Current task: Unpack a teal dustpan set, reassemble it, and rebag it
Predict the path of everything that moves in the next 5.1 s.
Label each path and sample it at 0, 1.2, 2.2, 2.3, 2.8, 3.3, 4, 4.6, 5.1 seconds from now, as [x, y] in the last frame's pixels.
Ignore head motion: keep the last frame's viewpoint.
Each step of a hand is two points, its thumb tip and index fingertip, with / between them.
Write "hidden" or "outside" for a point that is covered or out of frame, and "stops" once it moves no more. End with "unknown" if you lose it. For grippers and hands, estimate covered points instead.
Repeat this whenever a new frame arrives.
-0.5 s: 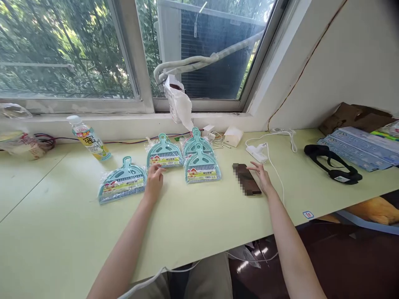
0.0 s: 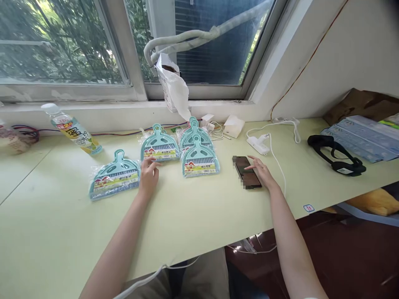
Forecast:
black smartphone: [247, 172] [247, 172] [246, 172] [246, 172] [246, 172] [244, 169] [255, 176] stops
left hand: [155, 167]/[162, 167] [157, 167]/[162, 167] [157, 168]/[163, 167] [157, 168]/[163, 168] [155, 168]/[162, 167] [157, 168]/[163, 168] [104, 172]/[103, 165] [109, 181]/[102, 181] [101, 180]/[94, 173]
right hand: [255, 160]/[246, 168] [249, 181]/[250, 162] [256, 169]/[256, 160] [256, 169]/[256, 161] [253, 165]/[258, 161] [240, 171]/[255, 158] [140, 196]/[132, 183] [139, 195]/[134, 197] [134, 179]/[133, 180]

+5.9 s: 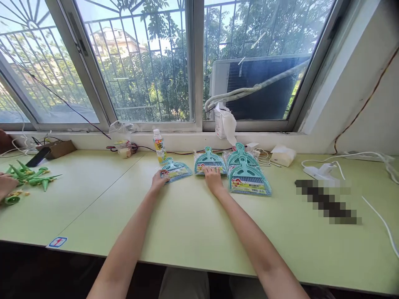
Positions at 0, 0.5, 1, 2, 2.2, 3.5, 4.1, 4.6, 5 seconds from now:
teal dustpan: [209, 162] [209, 167] [205, 177] [206, 171] [203, 173] [183, 170] [206, 179] [180, 174] [181, 194]
small teal hand brush: [209, 163] [209, 168] [205, 179] [207, 170] [203, 172] [185, 172] [208, 176] [211, 190] [213, 212]
colorful paper label card: [208, 169] [206, 175] [203, 189] [211, 178] [207, 180] [215, 194] [218, 190] stops
clear plastic bag: [209, 164] [208, 168] [202, 181] [207, 170] [203, 173] [156, 179] stops
left hand: [170, 178]/[167, 171] [180, 169]/[178, 165] unknown
right hand: [207, 175]/[202, 168] [206, 180]/[202, 182] [195, 200]/[189, 201] [214, 177]/[219, 176] [211, 178]/[216, 175] [219, 185]/[214, 180] [206, 181]/[206, 178] [213, 175]/[215, 181] [208, 196]/[217, 200]

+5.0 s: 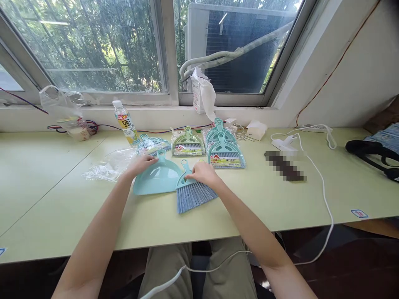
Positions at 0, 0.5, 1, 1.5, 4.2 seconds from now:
teal dustpan: [158, 177] [159, 176] [158, 179] [186, 205] [156, 171]
small teal hand brush: [191, 190] [195, 183] [201, 186] [188, 194] [156, 171]
colorful paper label card: [194, 170] [194, 170] [194, 170] hidden [187, 180]
left hand: [160, 161]/[157, 165] [154, 164]/[153, 164] [154, 168]/[148, 171] [179, 181]/[171, 188] [153, 163]/[152, 157]
right hand: [185, 176]/[194, 179] [194, 171]/[199, 170] [197, 174]/[202, 173] [184, 180]/[188, 178] [185, 175]/[182, 168]

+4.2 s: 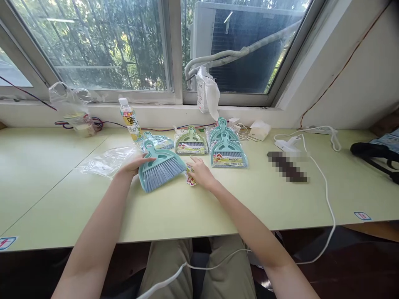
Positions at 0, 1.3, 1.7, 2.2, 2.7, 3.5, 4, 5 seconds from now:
teal dustpan: [160, 168] [168, 152] [174, 150] [182, 154] [184, 156] [181, 154] [184, 154] [188, 149]
small teal hand brush: [160, 168] [170, 152] [176, 150] [182, 155] [184, 154] [181, 152] [184, 153] [188, 148]
colorful paper label card: [190, 177] [189, 178] [190, 166] [191, 162] [192, 161] [189, 157] [191, 156] [196, 152]
clear plastic bag: [108, 163] [108, 163] [108, 163] [108, 163] [108, 163] [108, 163] [104, 164] [147, 155]
left hand: [157, 160]/[156, 154] [167, 157]/[162, 149] [173, 159]/[169, 151] [181, 163]/[178, 154] [185, 166]/[182, 154] [182, 165]/[178, 152] [132, 154]/[122, 144] [158, 161]/[153, 151]
right hand: [189, 172]/[186, 166] [188, 180]/[183, 162] [190, 158]/[190, 148] [192, 155]/[196, 160] [197, 158]/[198, 156] [191, 161]/[194, 158] [191, 161]/[194, 158] [196, 156]/[201, 153]

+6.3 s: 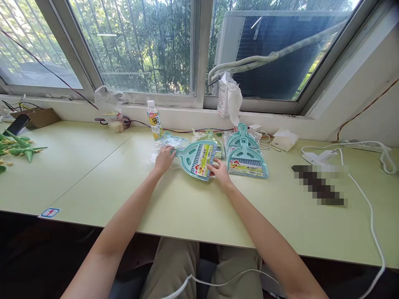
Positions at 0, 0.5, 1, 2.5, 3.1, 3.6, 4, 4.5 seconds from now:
teal dustpan: [199, 158] [201, 154] [203, 152] [203, 146] stops
small teal hand brush: [199, 156] [201, 153] [203, 151] [202, 147] stops
colorful paper label card: [206, 160] [208, 157] [208, 155] [206, 158] [215, 154] [213, 155] stops
clear plastic bag: [168, 151] [187, 144] [188, 144] [202, 140] stops
left hand: [176, 152]/[176, 147] [182, 148]/[176, 136] [183, 146]/[179, 140] [199, 158]/[193, 151] [203, 161]/[196, 153] [205, 167]/[199, 154] [203, 166]/[197, 154] [203, 165]/[197, 153]
right hand: [205, 164]/[209, 160] [208, 161]/[213, 158] [208, 160]/[214, 157] [207, 163]/[212, 159] [214, 157]/[217, 164] unknown

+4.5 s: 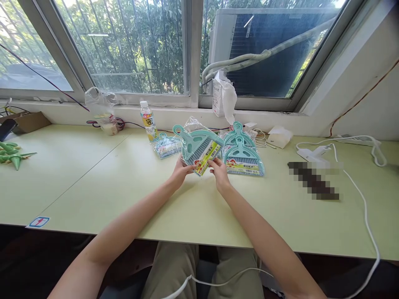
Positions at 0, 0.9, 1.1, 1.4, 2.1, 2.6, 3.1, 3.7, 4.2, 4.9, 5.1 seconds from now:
teal dustpan: [199, 147] [201, 148] [201, 151] [204, 152] [201, 149] [203, 149] [187, 141] [189, 150] [193, 154] [201, 150] [198, 150]
small teal hand brush: [199, 148] [201, 149] [201, 151] [204, 152] [201, 149] [203, 149] [187, 141] [189, 149] [193, 154] [201, 151] [198, 150]
colorful paper label card: [208, 157] [208, 158] [209, 158] [211, 158] [208, 158] [208, 158] [190, 149] [191, 156] [195, 164] [201, 161] [198, 160]
clear plastic bag: [198, 141] [199, 143] [201, 146] [203, 152] [202, 153] [204, 153] [187, 147] [189, 154] [194, 157] [201, 152] [198, 152]
left hand: [198, 165]/[192, 154] [199, 165]/[193, 154] [201, 166]/[196, 157] [207, 171]/[203, 161] [199, 163]/[194, 157] [201, 166]/[195, 157] [178, 153]/[176, 147] [176, 158]/[178, 155] [183, 167]/[185, 166] [190, 160]/[181, 145] [188, 160]/[185, 157]
right hand: [208, 160]/[209, 159] [207, 159]/[211, 159] [209, 159]/[212, 159] [211, 160]/[214, 160] [207, 161]/[211, 158] [207, 161]/[211, 160] [204, 163]/[203, 155] [208, 162]/[205, 161] [212, 156]/[211, 157] [213, 158]/[214, 153] [210, 158]/[212, 153]

